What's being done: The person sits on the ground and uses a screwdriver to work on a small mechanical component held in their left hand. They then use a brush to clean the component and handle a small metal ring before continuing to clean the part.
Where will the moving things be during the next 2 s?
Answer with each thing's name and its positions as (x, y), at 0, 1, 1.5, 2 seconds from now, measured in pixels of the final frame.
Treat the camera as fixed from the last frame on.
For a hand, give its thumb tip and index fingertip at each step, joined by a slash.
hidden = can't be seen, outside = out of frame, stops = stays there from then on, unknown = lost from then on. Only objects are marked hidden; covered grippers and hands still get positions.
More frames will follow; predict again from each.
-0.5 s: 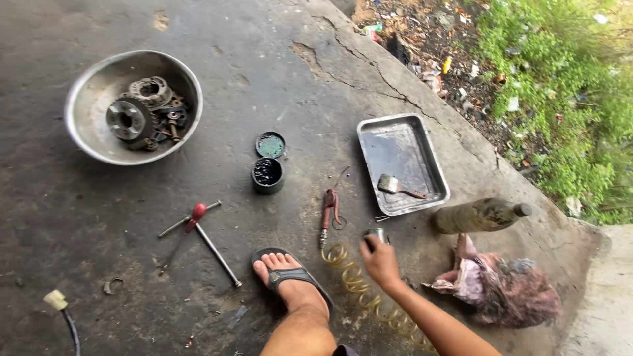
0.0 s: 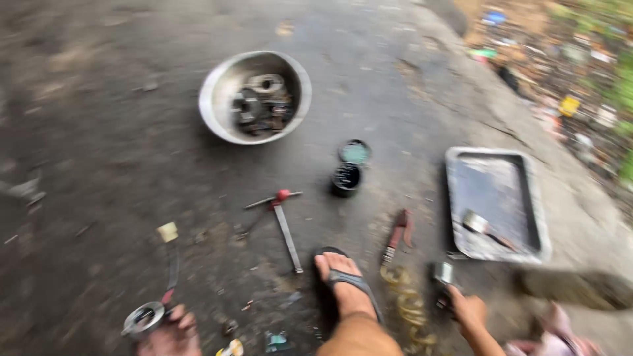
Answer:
starter motor end housing with wire and connector: (144, 318) outside outside outside
motor armature with copper windings: (443, 282) outside outside outside
left hand: (163, 355)/(169, 326) outside outside outside
right hand: (451, 287)/(456, 307) outside outside outside/(186, 353)

